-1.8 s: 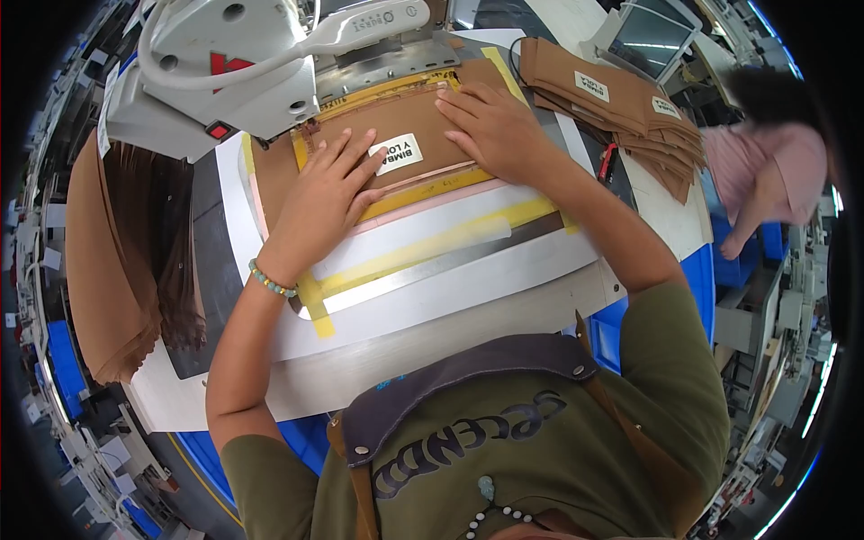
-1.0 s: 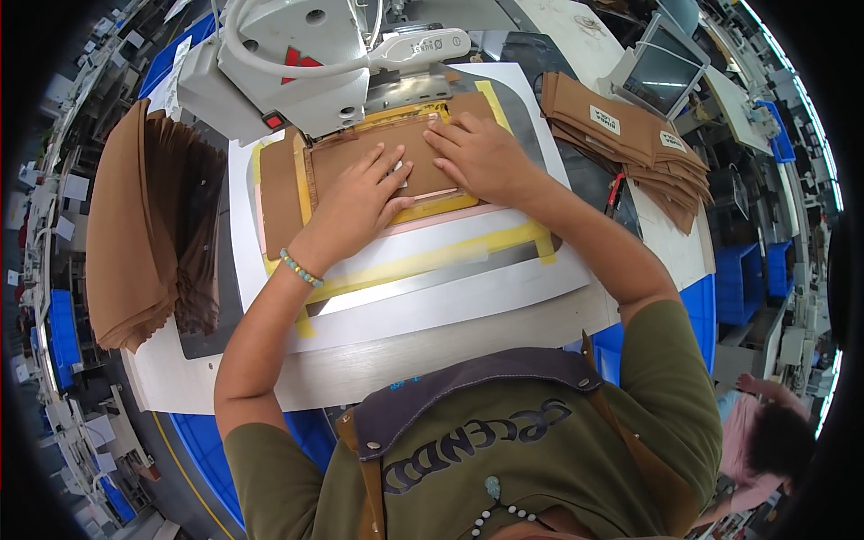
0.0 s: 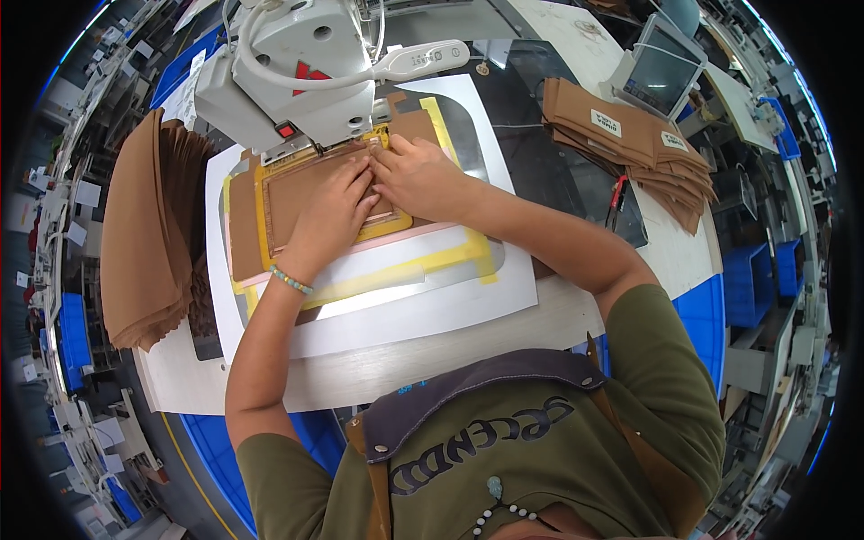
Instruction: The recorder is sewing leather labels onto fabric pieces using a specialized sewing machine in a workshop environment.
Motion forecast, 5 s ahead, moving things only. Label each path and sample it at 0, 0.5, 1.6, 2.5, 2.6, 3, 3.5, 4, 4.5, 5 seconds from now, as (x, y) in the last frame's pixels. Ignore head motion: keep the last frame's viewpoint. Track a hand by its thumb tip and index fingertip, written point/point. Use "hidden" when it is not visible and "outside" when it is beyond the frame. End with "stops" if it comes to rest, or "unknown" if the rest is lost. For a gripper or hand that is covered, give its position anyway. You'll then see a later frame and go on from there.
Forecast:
brown fabric panel with labelled pocket: (331, 192) (330, 196) (325, 184) (321, 147) (319, 146) (327, 147) (331, 141) (390, 113) (413, 110) (248, 259)
small translucent white strip: hidden hidden hidden hidden hidden hidden (607, 128) (419, 175) (414, 184) (412, 194)
left hand: (375, 199)/(370, 168) (349, 217)/(356, 189) (355, 238)/(368, 194) (352, 179)/(352, 151) (352, 178)/(353, 152) (257, 159)/(250, 151) (238, 151)/(226, 148) (288, 130)/(270, 120) (317, 134)/(306, 123) (213, 318)/(206, 325)
right hand: (378, 188)/(384, 172) (424, 196)/(412, 176) (397, 229)/(379, 203) (414, 177)/(409, 168) (416, 176)/(411, 167) (411, 184)/(405, 173) (579, 122)/(571, 107) (422, 188)/(418, 164) (415, 200)/(422, 184) (428, 198)/(429, 186)

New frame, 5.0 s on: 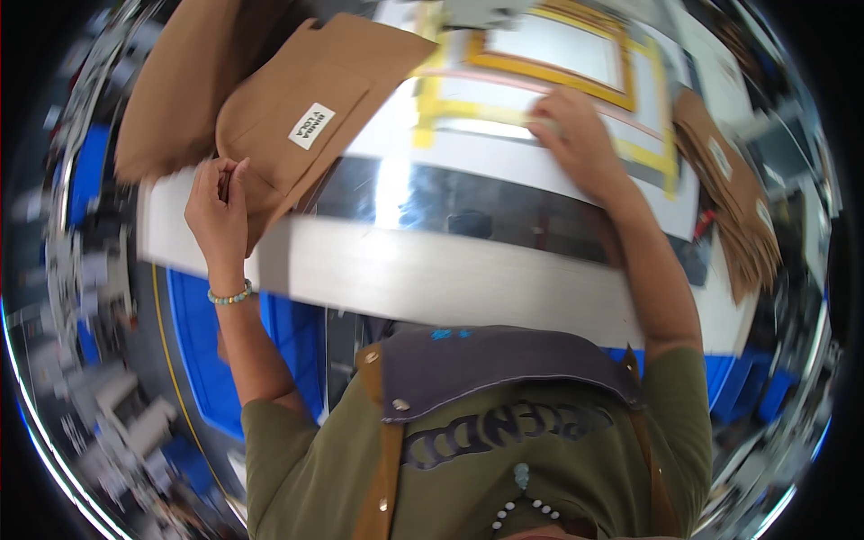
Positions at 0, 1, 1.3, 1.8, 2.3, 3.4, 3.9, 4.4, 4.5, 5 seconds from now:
brown fabric panel with labelled pocket: (308, 115) (246, 302) hidden hidden hidden hidden hidden hidden hidden hidden
small translucent white strip: (520, 119) (520, 106) (536, 107) (515, 101) (493, 97) (598, 77) (579, 77) (572, 83) (572, 85) hidden
left hand: (242, 166)/(232, 172) (255, 312)/(235, 306) (223, 287)/(219, 294) (258, 147)/(260, 132) (496, 116)/(499, 105) (465, 116)/(463, 69) (466, 110)/(464, 67) stops
right hand: (535, 131)/(540, 120) (542, 123)/(537, 94) (543, 121)/(547, 101) (508, 122)/(516, 120) (524, 117)/(532, 114) (512, 61)/(511, 60) (589, 66)/(588, 60) (598, 87)/(596, 76) (603, 90)/(599, 80) (600, 57)/(597, 62)

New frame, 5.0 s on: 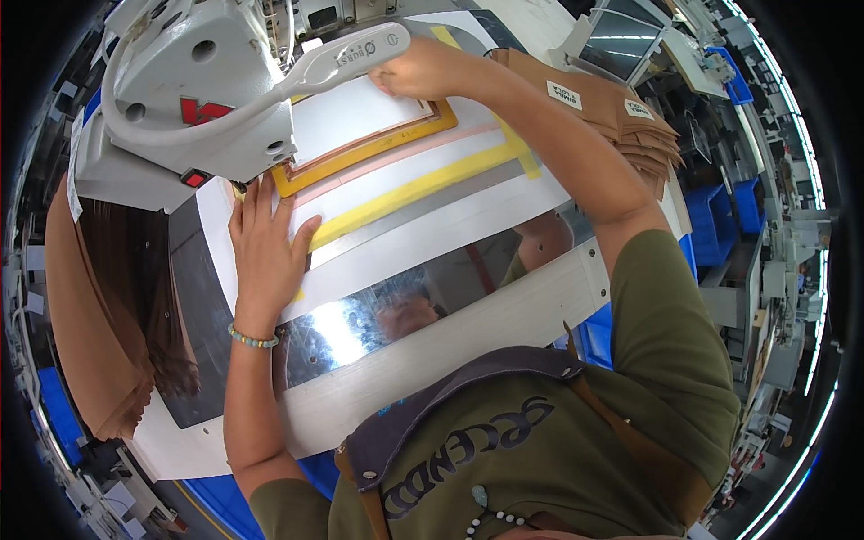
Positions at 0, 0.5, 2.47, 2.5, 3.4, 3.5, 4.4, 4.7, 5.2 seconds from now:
plain brown fabric panel: hidden (79, 321) (209, 262) (209, 263) (273, 175) (304, 141) (358, 117) (359, 109) (362, 111)
left hand: (313, 219)/(286, 181) (277, 203)/(249, 182) (219, 350)/(212, 345) (214, 357)/(207, 351) (203, 298)/(201, 268) (216, 257)/(217, 227) (275, 235)/(268, 189) (281, 231)/(271, 186) (273, 235)/(267, 193)
right hand: (400, 82)/(401, 87) (352, 136)/(330, 120) (306, 234)/(290, 227) (309, 232)/(294, 227) (423, 159)/(414, 152) (459, 143)/(452, 135) (509, 144)/(496, 117) (507, 138)/(498, 106) (498, 140)/(497, 104)

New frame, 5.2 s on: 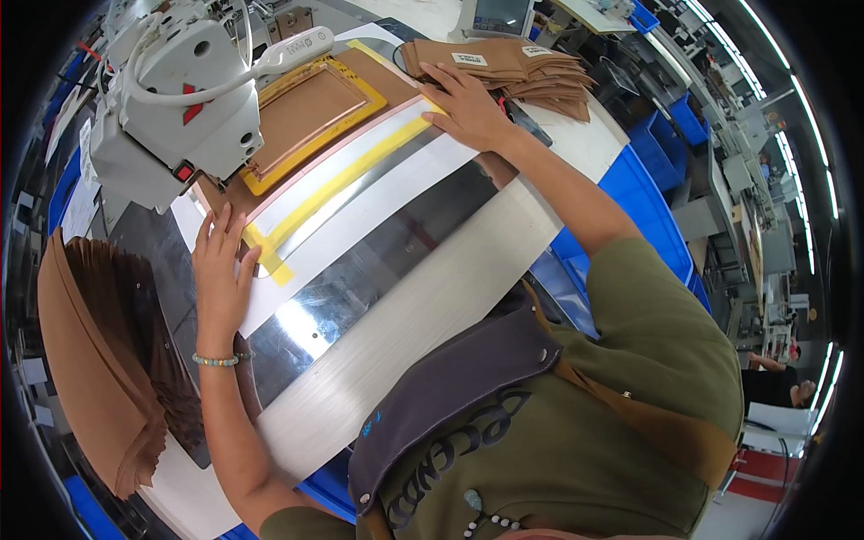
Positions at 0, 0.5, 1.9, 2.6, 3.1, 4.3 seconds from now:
brown pocket piece with white label: (462, 61) (462, 61) (289, 125) (285, 138) (290, 128) (284, 130)
left hand: (251, 249)/(238, 213) (236, 270)/(226, 234) (221, 229)/(217, 203) (241, 190)/(247, 166) (227, 184)/(233, 162) (223, 198)/(219, 170)
right hand: (425, 115)/(415, 87) (412, 128)/(401, 106) (300, 111)/(290, 121) (278, 144)/(258, 149) (286, 174)/(259, 188) (277, 169)/(256, 186)

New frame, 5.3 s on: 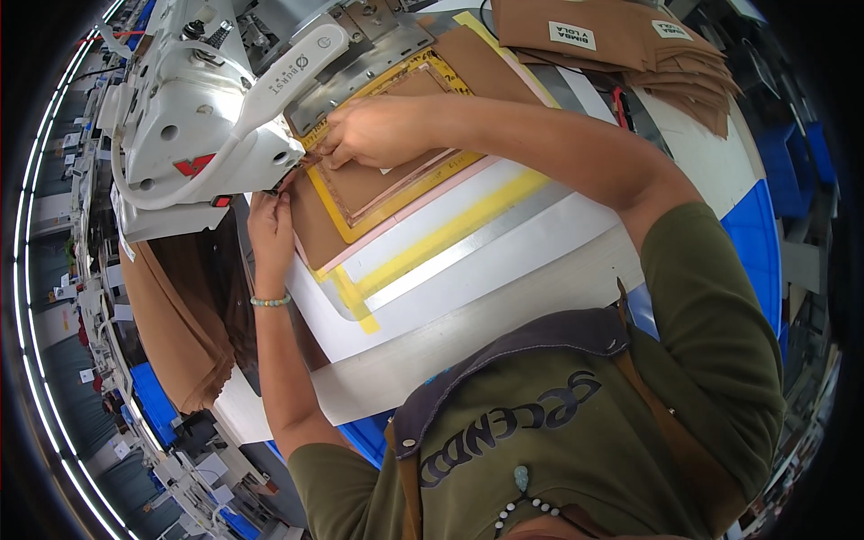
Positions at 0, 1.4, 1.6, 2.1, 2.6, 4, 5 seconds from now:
plain brown fabric panel: (398, 146) (389, 152) (390, 157) (366, 176) (341, 193) (318, 218) (294, 186)
brown pocket piece with white label: (385, 146) (391, 147) (392, 149) (363, 166) (339, 189) (304, 216) (284, 188)
left hand: (282, 199)/(287, 179) (384, 191)/(380, 157) (393, 188)/(392, 151) (398, 188)/(392, 153) (378, 192)/(367, 159) (359, 257)/(357, 216) (338, 212)/(340, 173)
right hand: (357, 160)/(338, 166) (454, 119)/(430, 95) (450, 121)/(432, 99) (422, 141)/(404, 117) (383, 161)/(382, 143) (397, 243)/(376, 225) (375, 214)/(353, 192)

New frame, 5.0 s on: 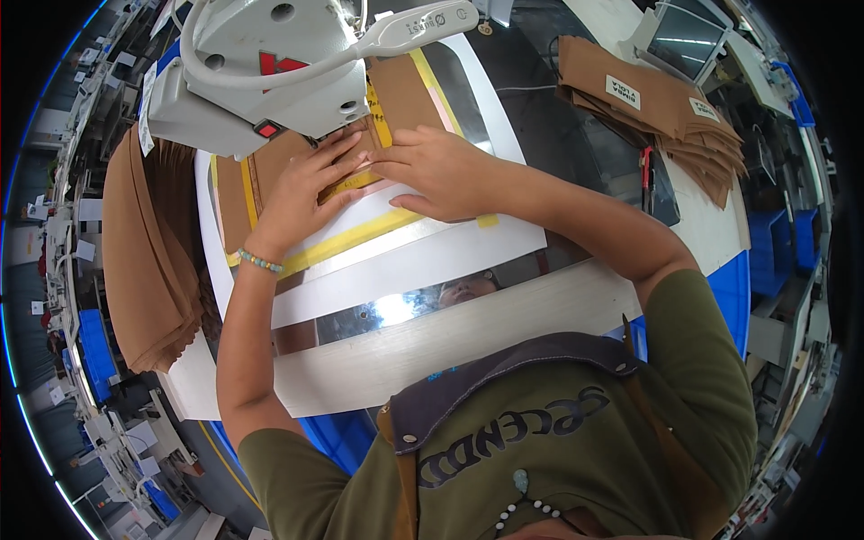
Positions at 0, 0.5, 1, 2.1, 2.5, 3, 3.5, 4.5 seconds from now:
plain brown fabric panel: (321, 151) (318, 129) (319, 130) (406, 91) (416, 85) (415, 79) (253, 282) (295, 449)
brown pocket piece with white label: (308, 151) (304, 135) (300, 138) (394, 86) (410, 78) (407, 73) (245, 287) (299, 456)
small translucent white strip: hidden hidden hidden hidden (469, 152) (429, 148) (465, 145) (482, 138)
left hand: (354, 193)/(369, 154) (341, 160)/(348, 135) (222, 170)/(217, 161) (289, 139)/(276, 142) (311, 129)/(284, 114) (316, 115)/(305, 108) (207, 352)/(193, 344) (216, 450)/(200, 453)
right hand: (395, 204)/(379, 176) (401, 167)/(392, 147) (396, 179)/(393, 172) (548, 118)/(539, 104) (479, 165)/(467, 147) (455, 144)/(458, 139) (479, 136)/(474, 132) (501, 114)/(492, 113)

